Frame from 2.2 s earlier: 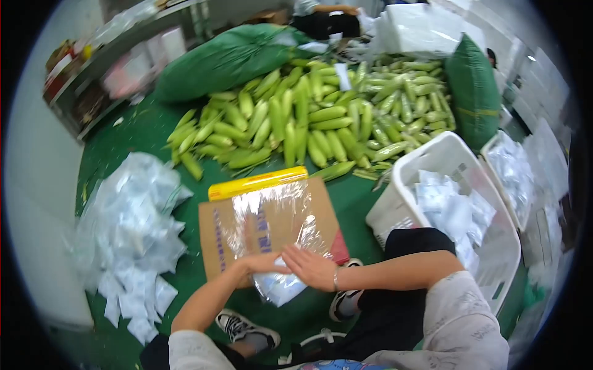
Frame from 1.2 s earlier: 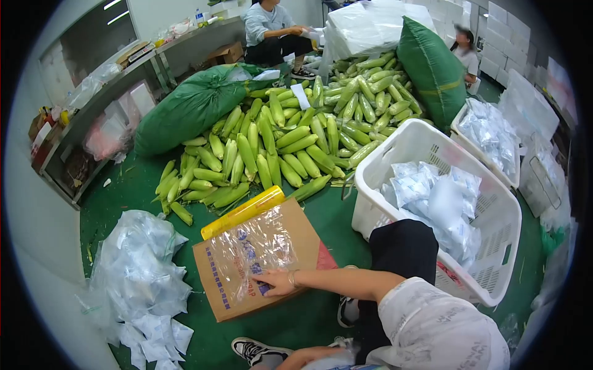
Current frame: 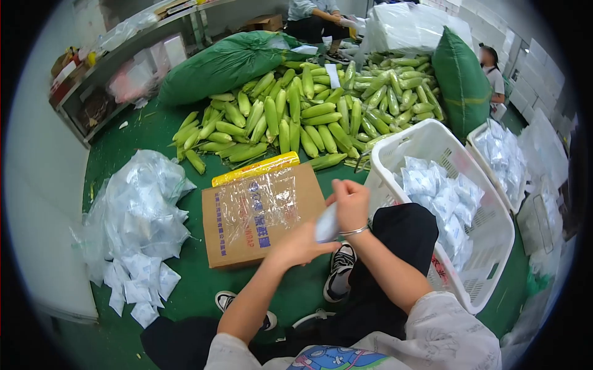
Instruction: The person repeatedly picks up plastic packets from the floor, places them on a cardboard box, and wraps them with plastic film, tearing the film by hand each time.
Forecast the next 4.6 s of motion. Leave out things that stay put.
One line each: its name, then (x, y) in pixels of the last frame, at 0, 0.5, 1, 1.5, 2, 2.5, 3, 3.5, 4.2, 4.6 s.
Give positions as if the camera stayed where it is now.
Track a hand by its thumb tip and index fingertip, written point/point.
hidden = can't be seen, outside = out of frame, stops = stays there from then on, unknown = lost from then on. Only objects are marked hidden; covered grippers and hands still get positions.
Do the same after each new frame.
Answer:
white plastic packet: (327, 223) (479, 155) hidden hidden hidden hidden hidden hidden hidden hidden
white plastic packet: hidden (133, 282) (143, 261) (222, 181) (263, 203) (255, 207) (265, 203) (269, 197) (268, 252) (271, 211)
left hand: (336, 243)/(322, 226) (410, 206)/(407, 202) (159, 273)/(137, 265) (237, 203)/(215, 180) (267, 226)/(266, 190) (231, 231)/(232, 238) (267, 218)/(269, 197) (262, 219)/(267, 198) (274, 246)/(283, 234) (271, 219)/(261, 204)
right hand: (336, 181)/(332, 197) (492, 141)/(493, 143) (290, 200)/(284, 195) (300, 224)/(294, 217) (272, 193)/(274, 192) (284, 216)/(262, 192) (278, 221)/(266, 207) (292, 204)/(291, 202) (288, 256)/(276, 233) (276, 217)/(259, 217)

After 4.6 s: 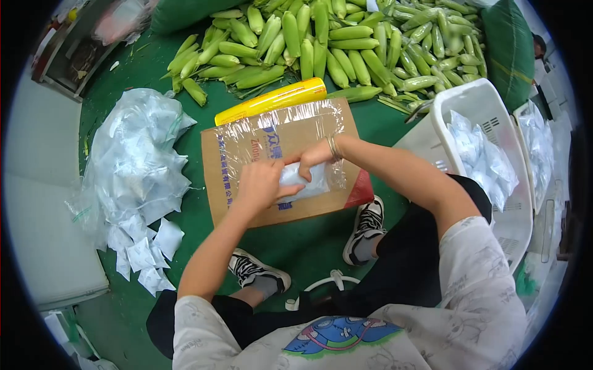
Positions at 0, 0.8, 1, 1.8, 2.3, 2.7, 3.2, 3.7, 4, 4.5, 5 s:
white plastic packet: (302, 179) (346, 303) (343, 322) (370, 307) (395, 290) (505, 214) hidden hidden hidden hidden hidden
white plastic packet: (168, 238) (168, 238) (168, 238) (168, 238) (168, 238) (168, 238) (168, 233) (153, 203) (213, 115) (313, 173) (296, 186)
left hand: (298, 182)/(283, 159) (346, 292)/(351, 295) (332, 308)/(342, 313) (351, 266)/(346, 249) (379, 273)/(369, 268) (506, 249)/(487, 227) (167, 242)/(159, 232) (146, 213)/(147, 201) (195, 143)/(210, 92) (308, 193)/(316, 161) (266, 230)/(246, 218)
right hand: (304, 179)/(279, 173) (284, 217)/(275, 189) (288, 228)/(280, 196) (321, 294)/(322, 272) (423, 292)/(419, 284) (520, 226)/(509, 208) (444, 171)/(441, 165) (339, 222)/(338, 200) (330, 218)/(352, 207) (348, 203)/(345, 213) (330, 205)/(291, 172)

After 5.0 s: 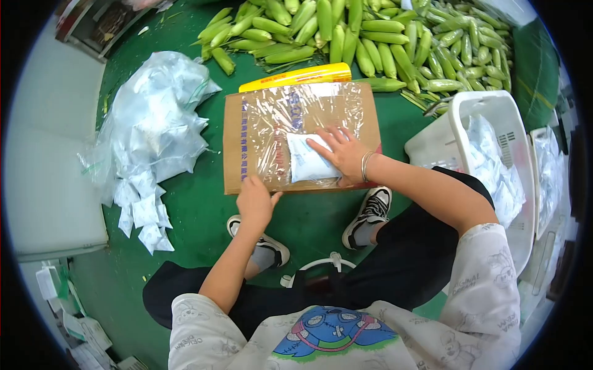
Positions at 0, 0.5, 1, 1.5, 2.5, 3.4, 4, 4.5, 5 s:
white plastic packet: (311, 156) (305, 167) (317, 141) (304, 197) (322, 236) (327, 257) (348, 259) hidden hidden
left hand: (275, 196)/(258, 182) (292, 156)/(289, 154) (298, 152)/(308, 129) (309, 190)/(308, 171) (326, 216)/(324, 227) (283, 264)/(307, 251) (363, 216)/(395, 221) (290, 132)/(286, 124) (147, 199)/(139, 212)
right hand: (341, 181)/(309, 141) (331, 187)/(302, 143) (344, 157)/(335, 131) (339, 206)/(323, 176) (309, 182)/(295, 161) (359, 201)/(330, 232) (352, 239)/(363, 230) (553, 161)/(548, 161) (358, 169)/(360, 169)

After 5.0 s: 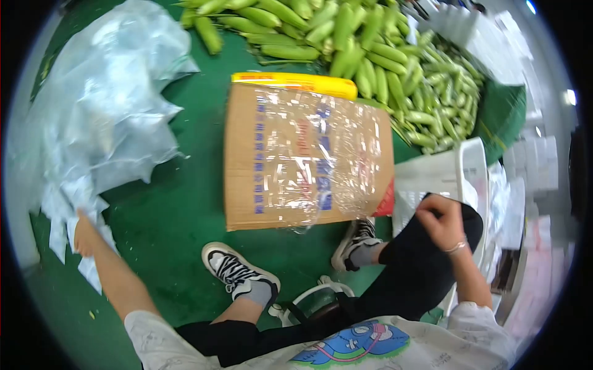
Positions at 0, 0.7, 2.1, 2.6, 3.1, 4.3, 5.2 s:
white plastic packet: (82, 229) (236, 129) (349, 176) (335, 175) (337, 203) (339, 235) (349, 305)
yellow roll of cling film: (295, 83) (295, 83) (295, 83) (295, 83) (295, 83) (312, 86) (300, 82)
left hand: (83, 214)/(73, 232) (276, 155)/(246, 91) (354, 205)/(347, 163) (301, 229)/(300, 237) (374, 192)/(364, 184) (362, 228)/(357, 205) (364, 300)/(364, 289)
right hand: (424, 212)/(423, 212) (365, 215)/(359, 222) (367, 216)/(369, 171) (360, 204)/(355, 155) (357, 216)/(343, 176) (366, 245)/(375, 211) (350, 202)/(336, 177)

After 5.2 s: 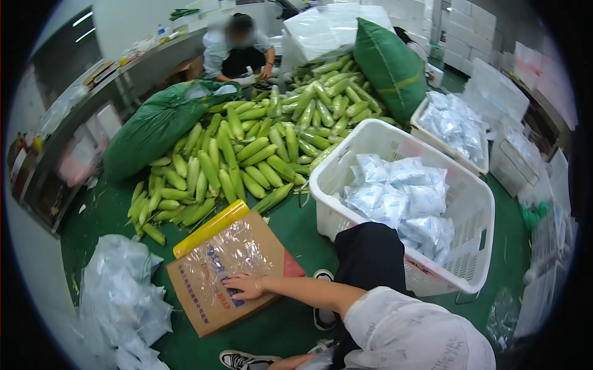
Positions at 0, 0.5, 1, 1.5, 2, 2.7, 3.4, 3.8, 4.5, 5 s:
white plastic packet: (320, 356) (245, 335) (287, 320) (404, 129) hidden hidden hidden hidden hidden hidden
white plastic packet: outside outside outside outside outside (219, 260) (215, 267) (217, 273) (226, 299) (228, 284)
left hand: (322, 349)/(321, 340) (219, 338)/(223, 329) (292, 333)/(290, 333) (162, 305)/(159, 309) outside (215, 272)/(221, 245) (206, 292)/(204, 296) (228, 284)/(221, 275) (233, 289)/(232, 282) (229, 270)/(221, 267)
right hand: (229, 296)/(225, 285) (243, 322)/(248, 309) (282, 298)/(289, 301) (416, 120)/(416, 113) (249, 266)/(246, 258) (247, 257)/(239, 254) (239, 273)/(215, 250) (237, 278)/(225, 269) (253, 295)/(227, 276) (223, 268)/(220, 272)

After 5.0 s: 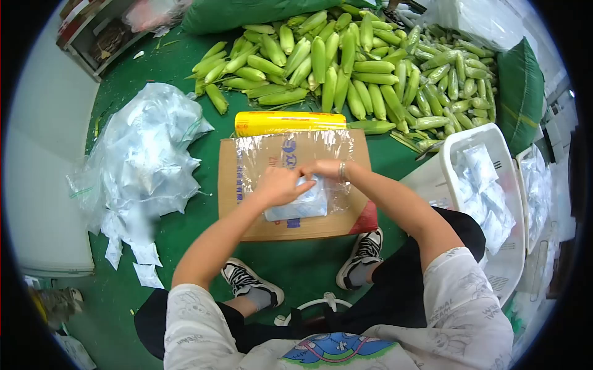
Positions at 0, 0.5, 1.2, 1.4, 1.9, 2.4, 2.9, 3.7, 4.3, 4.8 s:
white plastic packet: (298, 199) (307, 319) (280, 249) (333, 265) (477, 182) hidden hidden hidden hidden hidden
white plastic packet: (145, 252) (145, 252) (145, 252) (145, 252) (145, 252) (140, 242) (240, 127) (291, 172) (303, 207) (302, 211)
left hand: (312, 185)/(299, 175) (323, 301)/(322, 313) (252, 227)/(274, 217) (311, 222)/(327, 225) (392, 217)/(390, 177) (147, 240)/(141, 264) (243, 160)/(215, 128) (266, 206)/(245, 184) (303, 212)/(302, 195) (314, 203)/(316, 197)
right hand: (304, 178)/(294, 179) (296, 223)/(288, 199) (289, 287)/(280, 267) (312, 298)/(323, 290) (494, 180)/(482, 166) (444, 151)/(442, 157) (344, 191)/(343, 181) (322, 187)/(298, 152) (320, 216)/(301, 190) (339, 229)/(323, 193)

